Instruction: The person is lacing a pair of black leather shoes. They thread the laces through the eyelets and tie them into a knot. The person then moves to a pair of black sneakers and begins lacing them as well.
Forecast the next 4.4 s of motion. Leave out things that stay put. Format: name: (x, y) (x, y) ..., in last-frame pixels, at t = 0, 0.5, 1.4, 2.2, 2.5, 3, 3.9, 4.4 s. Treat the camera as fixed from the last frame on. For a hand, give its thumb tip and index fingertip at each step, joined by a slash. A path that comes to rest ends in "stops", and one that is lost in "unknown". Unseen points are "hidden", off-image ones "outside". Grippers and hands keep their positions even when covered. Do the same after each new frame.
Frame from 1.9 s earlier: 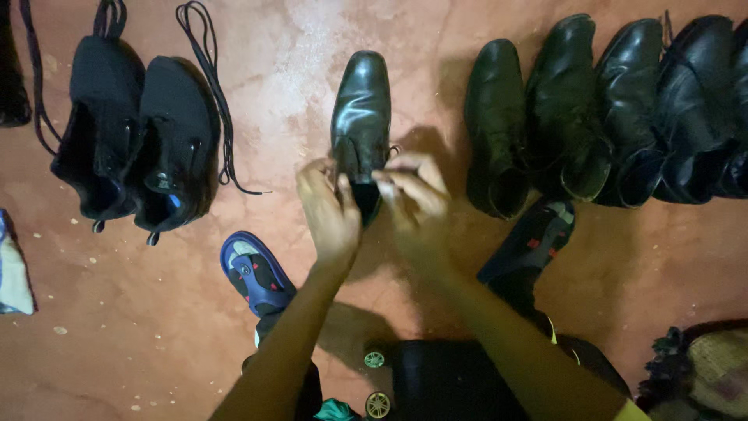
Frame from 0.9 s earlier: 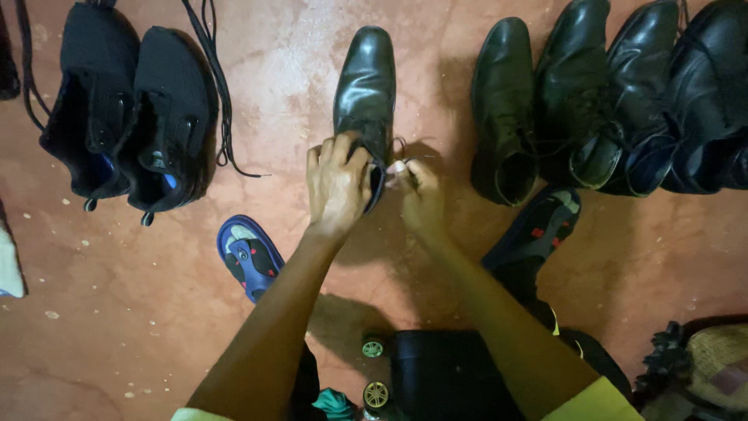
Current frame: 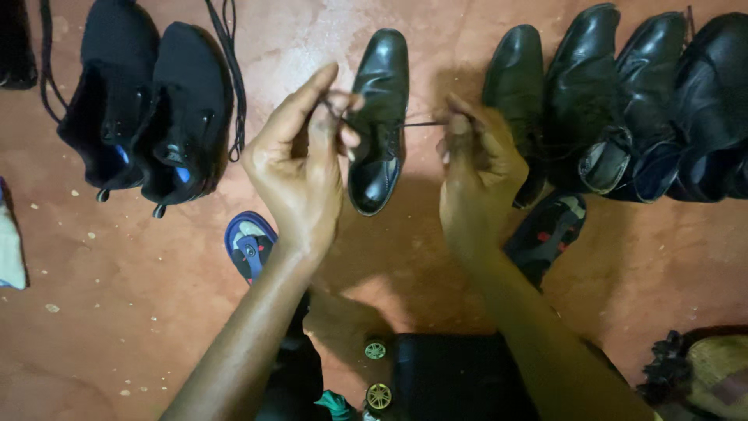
black leather dress shoe: (379, 122) (379, 122) (379, 122) (373, 109) (379, 96) (395, 104) (403, 103) (407, 106)
thin black shoelace: (411, 124) (384, 141) (379, 189) (413, 92) (404, 83) (407, 136) (362, 148) (370, 153)
left hand: (334, 105)/(333, 78) (392, 146)/(393, 116) (367, 160)/(341, 109) (386, 149)/(357, 112) (397, 122)/(401, 114) (387, 144)/(391, 137) (389, 131)/(382, 135) (405, 143)/(400, 142)
right hand: (455, 122)/(453, 102) (399, 157)/(388, 152) (373, 206)/(360, 204) (419, 66)/(409, 37) (419, 76)/(400, 58) (403, 153)/(385, 129) (402, 170)/(411, 150) (391, 187)/(414, 154)

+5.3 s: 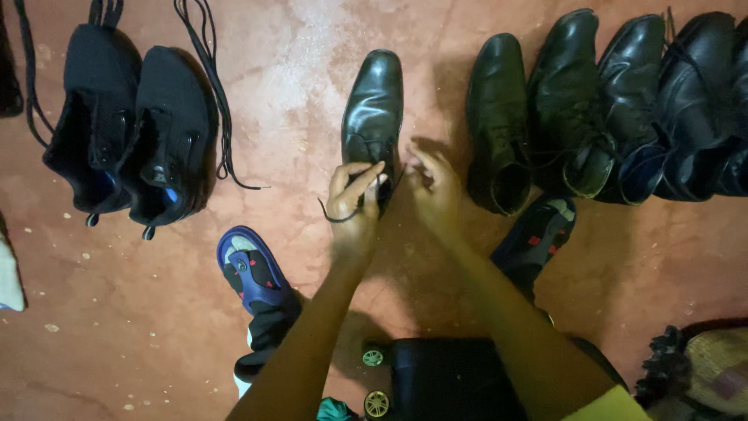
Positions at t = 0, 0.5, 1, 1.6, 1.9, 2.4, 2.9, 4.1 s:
black leather dress shoe: (372, 133) (374, 136) (377, 137) (376, 140) (379, 141) (381, 141) (381, 141) (359, 143)
thin black shoelace: (365, 189) (371, 178) (371, 174) (376, 155) (376, 145) (376, 138) (370, 134) (380, 152)
left hand: (374, 183)/(381, 163) (375, 178)/(366, 163) (376, 178)/(372, 174) (363, 155)/(368, 146) (367, 155)/(374, 140) (366, 152)/(373, 145) (368, 153)/(369, 138) (345, 132)/(361, 124)
right hand: (407, 176)/(404, 151) (402, 155)/(399, 147) (405, 151)/(400, 153) (421, 150)/(406, 156) (421, 155)/(408, 159) (422, 160)/(410, 158) (427, 154)/(414, 155) (406, 139)/(408, 114)

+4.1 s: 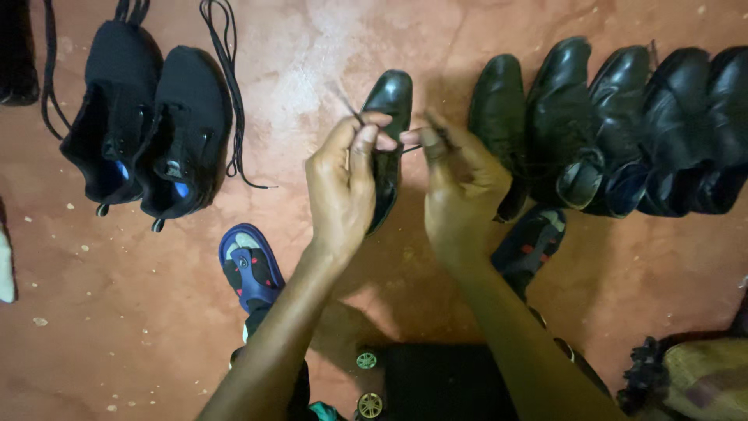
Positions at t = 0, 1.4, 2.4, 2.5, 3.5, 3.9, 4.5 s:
black leather dress shoe: (385, 150) (385, 150) (385, 150) (385, 150) (385, 150) (371, 143) (369, 144)
thin black shoelace: (400, 147) (353, 185) (371, 174) (372, 177) (394, 152) (384, 149) (376, 166)
left hand: (368, 128)/(382, 121) (364, 233)/(361, 203) (375, 232)/(376, 213) (377, 229)/(375, 214) (438, 216)/(434, 198) (377, 185)/(374, 179) (378, 173)/(373, 166)
right hand: (424, 136)/(426, 114) (382, 223)/(386, 207) (396, 218)/(390, 203) (400, 211)/(396, 202) (392, 72)/(391, 68) (378, 149)/(373, 146) (373, 148)/(374, 148)

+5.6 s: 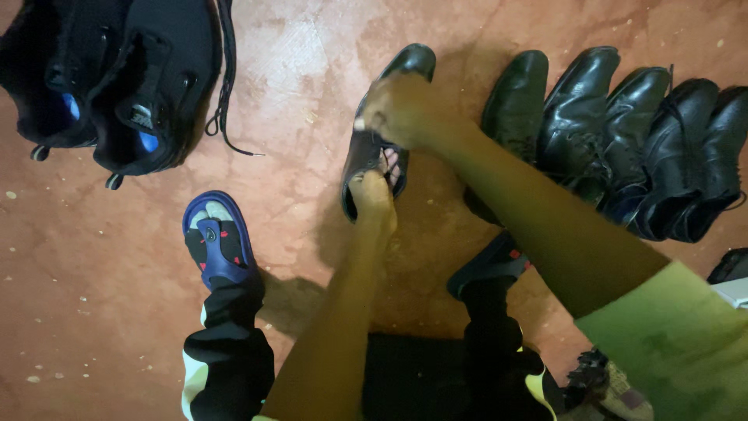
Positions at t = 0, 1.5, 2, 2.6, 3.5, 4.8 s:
black leather dress shoe: (372, 138) (399, 129) (397, 126) (406, 128) (398, 117) (406, 134)
thin black shoelace: (383, 154) (428, 132) (440, 138) (441, 134) (425, 127) (419, 142)
left hand: (377, 154)/(384, 152) (378, 174)/(385, 191) (368, 175)/(382, 206) (405, 178)/(396, 163) (400, 152)/(409, 144) (417, 196)/(414, 196)
right hand: (360, 119)/(372, 122) (443, 127)/(440, 124) (501, 141)/(488, 132) (531, 145)/(517, 150) (424, 136)/(426, 130) (417, 174)/(414, 203)

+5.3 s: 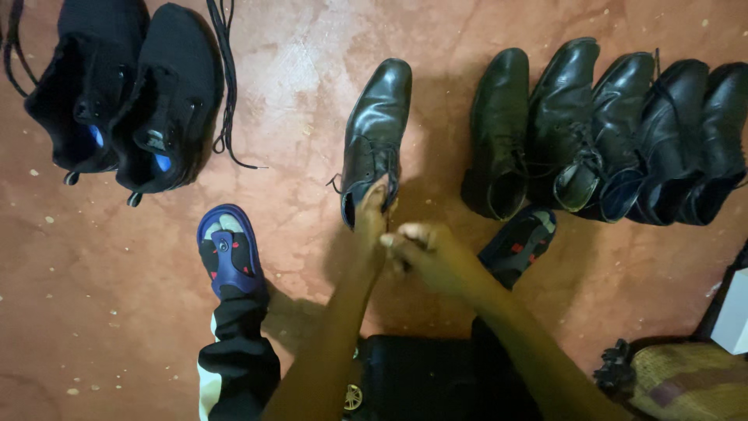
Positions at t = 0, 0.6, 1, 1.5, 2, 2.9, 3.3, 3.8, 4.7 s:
black leather dress shoe: (375, 140) (380, 137) (377, 143) (377, 143) (377, 143) (386, 131) (382, 130) (382, 120) (379, 116)
thin black shoelace: (383, 161) (409, 168) (415, 164) (412, 171) (415, 154) (419, 140) (418, 133) (414, 117) (376, 143)
left hand: (378, 190)/(386, 179) (376, 199)/(364, 181) (357, 201)/(351, 186) (408, 187)/(407, 185) (411, 198)/(405, 197) (368, 166)/(391, 184) (359, 157)/(366, 166) (369, 163)/(370, 160) (380, 149)/(382, 152)
right hand: (387, 241)/(397, 264) (456, 175)/(437, 165) (467, 153)/(457, 147) (456, 161)/(446, 149) (461, 102)/(454, 91) (427, 87)/(419, 91) (435, 72)/(432, 75) (418, 71)/(416, 66) (376, 125)/(373, 127)

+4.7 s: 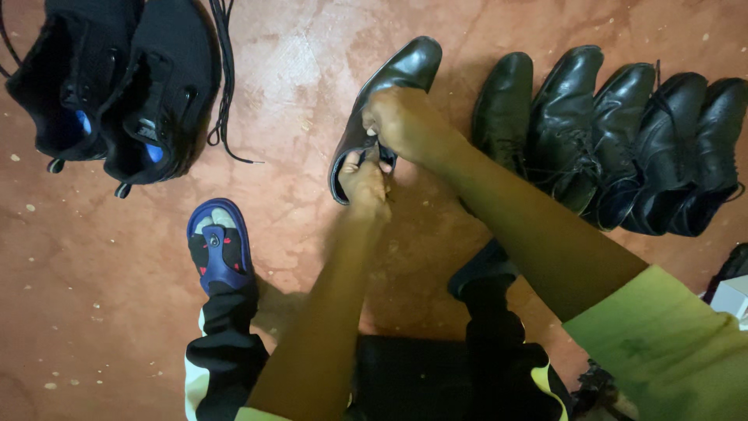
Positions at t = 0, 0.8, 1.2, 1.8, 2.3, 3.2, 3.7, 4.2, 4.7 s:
black leather dress shoe: (376, 115) (384, 118) (390, 118) (390, 123) (390, 123) (398, 111) (397, 114) (396, 116) (401, 118)
thin black shoelace: (374, 143) (385, 151) (386, 156) (398, 151) (405, 134) (417, 126) (421, 131) (420, 136) (408, 133)
left hand: (376, 148)/(378, 151) (369, 178)/(373, 174) (385, 180)/(390, 175) (437, 196)/(437, 191) (430, 199)/(426, 204) (396, 151)/(398, 142) (388, 155)/(390, 146) (380, 153)/(388, 151) (386, 155)/(386, 155)
right hand: (374, 125)/(372, 126) (390, 173)/(392, 181) (375, 197)/(369, 190) (422, 179)/(433, 172) (437, 143)/(435, 159) (430, 122)/(432, 116) (410, 144)/(421, 136) (407, 146)/(417, 138) (404, 154)/(419, 136)

